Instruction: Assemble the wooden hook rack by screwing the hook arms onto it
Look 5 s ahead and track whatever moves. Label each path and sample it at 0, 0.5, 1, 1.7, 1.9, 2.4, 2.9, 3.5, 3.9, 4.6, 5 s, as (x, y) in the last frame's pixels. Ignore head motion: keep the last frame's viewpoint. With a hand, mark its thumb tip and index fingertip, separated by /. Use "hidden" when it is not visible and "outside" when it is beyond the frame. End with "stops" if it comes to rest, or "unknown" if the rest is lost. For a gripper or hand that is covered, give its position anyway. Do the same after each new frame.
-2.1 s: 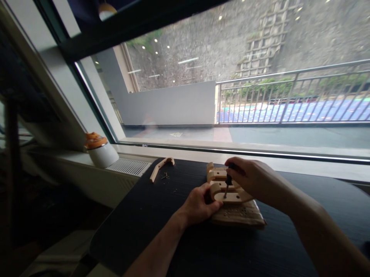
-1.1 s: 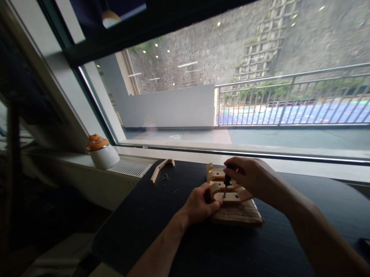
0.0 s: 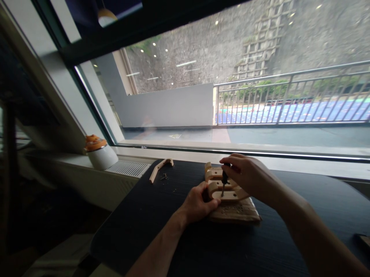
right hand: (225, 166)/(219, 165) (227, 167)/(221, 167) (222, 169)/(214, 167) (220, 169)/(220, 169) (221, 170)/(214, 170) (221, 167)/(224, 170) (225, 169)/(216, 167) (219, 171)/(213, 173) (223, 168)/(224, 170) (223, 169)/(218, 169) (220, 171)/(217, 173)

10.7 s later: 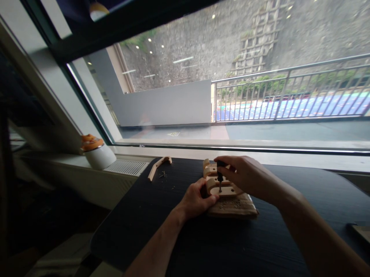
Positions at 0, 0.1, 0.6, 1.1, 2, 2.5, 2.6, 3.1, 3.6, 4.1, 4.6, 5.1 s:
right hand: (221, 167)/(213, 163) (222, 165)/(215, 161) (223, 165)/(215, 159) (220, 164)/(217, 167) (224, 163)/(217, 161) (225, 163)/(219, 164) (225, 164)/(219, 166) (223, 165)/(224, 168) (217, 173)/(214, 175) (218, 164)/(218, 167) (219, 166)/(215, 166) (221, 166)/(219, 170)

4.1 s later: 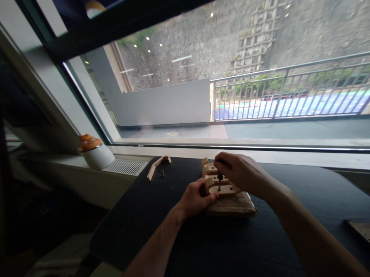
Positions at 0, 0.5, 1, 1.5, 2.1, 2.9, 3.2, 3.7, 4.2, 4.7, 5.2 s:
small black-handled screwdriver: (220, 175) (219, 175) (222, 177) (222, 178) (217, 178) (222, 177) (218, 183) (220, 178) stops
right hand: (217, 163)/(217, 166) (218, 165)/(214, 165) (220, 165)/(218, 169) (218, 166)/(219, 170) (216, 169)/(209, 171) (219, 166)/(216, 168) (218, 175)/(211, 176) (215, 168)/(216, 172) (216, 170)/(217, 173) (221, 166)/(223, 167) (219, 168)/(215, 168)

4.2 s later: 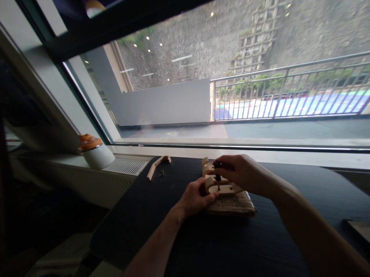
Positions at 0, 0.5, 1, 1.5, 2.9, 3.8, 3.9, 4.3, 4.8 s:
right hand: (216, 170)/(216, 173) (220, 166)/(222, 167) (219, 168)/(215, 168) (217, 166)/(219, 166) (216, 167)/(207, 165) (216, 165)/(211, 165) (215, 169)/(207, 167) (215, 165)/(217, 167) (218, 165)/(216, 164)

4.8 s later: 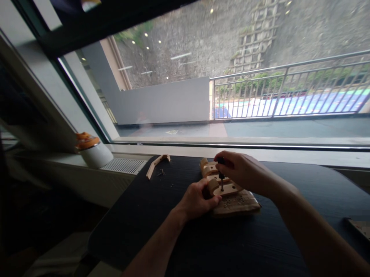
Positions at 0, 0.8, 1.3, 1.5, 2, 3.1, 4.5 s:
small black-handled screwdriver: (221, 175) (223, 178) (221, 178) (219, 181) (221, 180) hidden (232, 188)
wooden hook rack: (228, 192) (228, 190) (225, 190) (225, 190) (225, 189) (224, 191) (235, 199)
left hand: (220, 199)/(218, 187) (219, 197)/(217, 193) (218, 196)/(218, 191) (218, 196)/(217, 192) (218, 195)/(218, 190) (217, 195)/(217, 191) (222, 206)/(223, 202)
right hand: (218, 164)/(217, 163) (222, 167)/(226, 173) (221, 170)/(225, 174) (219, 169)/(223, 173) (225, 175)/(226, 181) (223, 180)/(223, 189) (240, 183)/(237, 189)

